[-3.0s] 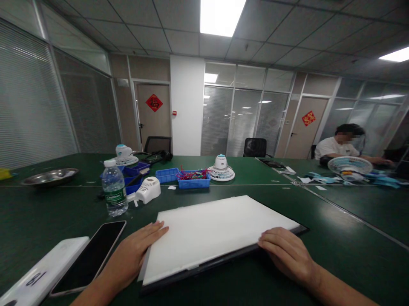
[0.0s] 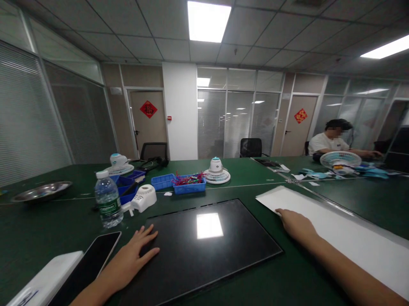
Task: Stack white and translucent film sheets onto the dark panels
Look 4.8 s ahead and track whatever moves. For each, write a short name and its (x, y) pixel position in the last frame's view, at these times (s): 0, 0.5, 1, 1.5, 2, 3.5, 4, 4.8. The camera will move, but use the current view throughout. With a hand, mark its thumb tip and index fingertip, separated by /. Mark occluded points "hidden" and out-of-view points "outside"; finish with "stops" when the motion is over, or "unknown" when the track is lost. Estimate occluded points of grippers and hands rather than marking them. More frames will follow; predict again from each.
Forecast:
matte translucent film: (336, 234) (344, 238) (332, 233) (221, 244) (197, 250) (197, 245) (197, 245) hidden
glossy translucent film: hidden hidden hidden (333, 231) (333, 231) (298, 229) (213, 238) (197, 241)
left hand: (156, 248)/(156, 232) (154, 254)/(154, 236) (150, 249)/(150, 235) (150, 244)/(151, 235) (149, 247)/(147, 233) (154, 256)/(151, 238) (152, 251)/(151, 238) (152, 249)/(149, 235)
right hand: (284, 218)/(277, 212) (288, 215)/(281, 204) (274, 217)/(270, 216) (245, 268)/(236, 250) (252, 253)/(246, 241) (263, 226)/(261, 226) (247, 248)/(243, 238) (247, 267)/(235, 245)

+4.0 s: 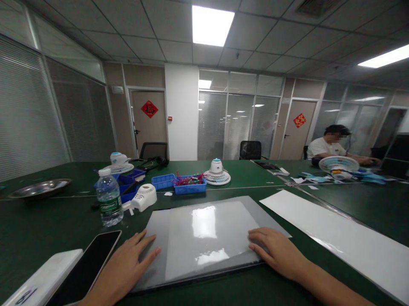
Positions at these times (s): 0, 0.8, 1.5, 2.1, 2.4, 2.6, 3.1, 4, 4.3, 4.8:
glossy translucent film: (217, 236) (203, 239) stops
left hand: (157, 249)/(155, 236) (156, 247)/(152, 233) (156, 248)/(152, 232) (155, 250)/(153, 232) (153, 250)/(154, 237) (155, 249)/(155, 236) (156, 250)/(156, 235) (150, 294)/(161, 243) (151, 291)/(161, 243) (152, 256)/(157, 234)
right hand: (251, 248)/(246, 238) (251, 266)/(239, 245) unknown

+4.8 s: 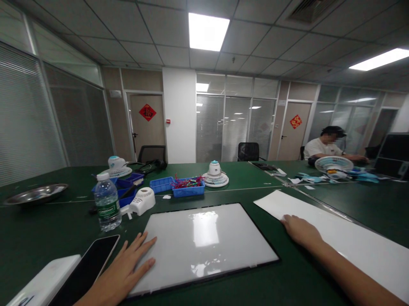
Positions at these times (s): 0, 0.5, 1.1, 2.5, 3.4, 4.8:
white sheet: (332, 232) (332, 232) (332, 232) (332, 232) (329, 231) (230, 239)
glossy translucent film: (331, 232) (295, 230) (243, 240) (202, 243) (199, 245) (199, 245)
right hand: (284, 221)/(288, 224) (262, 226)/(261, 227) (250, 249)/(246, 245) (250, 246)/(244, 244) (281, 220)/(284, 211) (258, 227)/(259, 230)

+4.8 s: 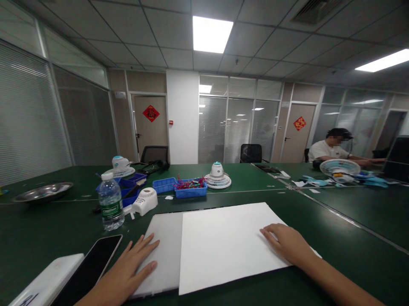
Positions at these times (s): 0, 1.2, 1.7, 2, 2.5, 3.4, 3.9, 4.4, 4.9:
dark display panel: hidden hidden hidden hidden hidden hidden (230, 270) (220, 267) hidden
white sheet: (233, 242) (202, 247) (202, 247) (202, 246) (203, 245) (203, 245) (209, 239) (209, 239) (212, 243)
left hand: (153, 264)/(159, 240) (139, 262)/(156, 240) (147, 258)/(156, 239) (149, 257)/(157, 239) (153, 261)/(157, 237) (156, 266)/(160, 239) (155, 263)/(158, 238) (139, 252)/(155, 238) (150, 263)/(161, 251)
right hand: (263, 231)/(263, 234) (262, 269)/(246, 247) (261, 276)/(245, 248) (261, 266)/(247, 239) (260, 234)/(260, 223) (258, 231)/(258, 228) (269, 222)/(260, 216) unknown

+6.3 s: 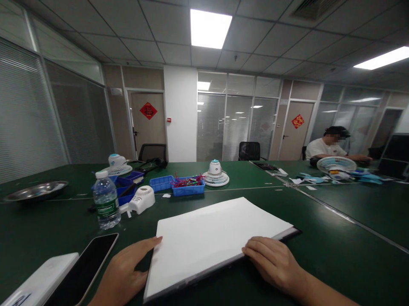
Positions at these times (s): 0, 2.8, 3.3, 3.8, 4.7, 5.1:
dark display panel: (220, 268) hidden (206, 249) (206, 249) (206, 249) hidden
white sheet: (211, 238) (339, 227) (339, 227) (329, 226) (208, 240) (202, 246)
left hand: (151, 264)/(158, 242) (154, 258)/(161, 240) (151, 263)/(158, 242) (149, 258)/(154, 239) (147, 257)/(152, 236) (146, 255)/(152, 239)

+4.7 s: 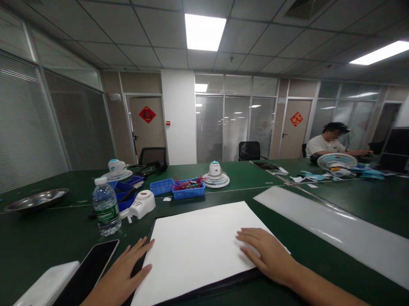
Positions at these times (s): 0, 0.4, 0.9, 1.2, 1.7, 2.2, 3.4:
white sheet: (206, 245) (201, 251) stops
glossy translucent film: (329, 227) (329, 227) (329, 227) (334, 230) (278, 232) (220, 242) (202, 250)
right hand: (245, 253)/(237, 241) (251, 239)/(248, 240) (282, 217)/(283, 207) (287, 221)/(292, 218) (258, 231)/(258, 234) (241, 254)/(235, 240) (246, 281)/(231, 246)

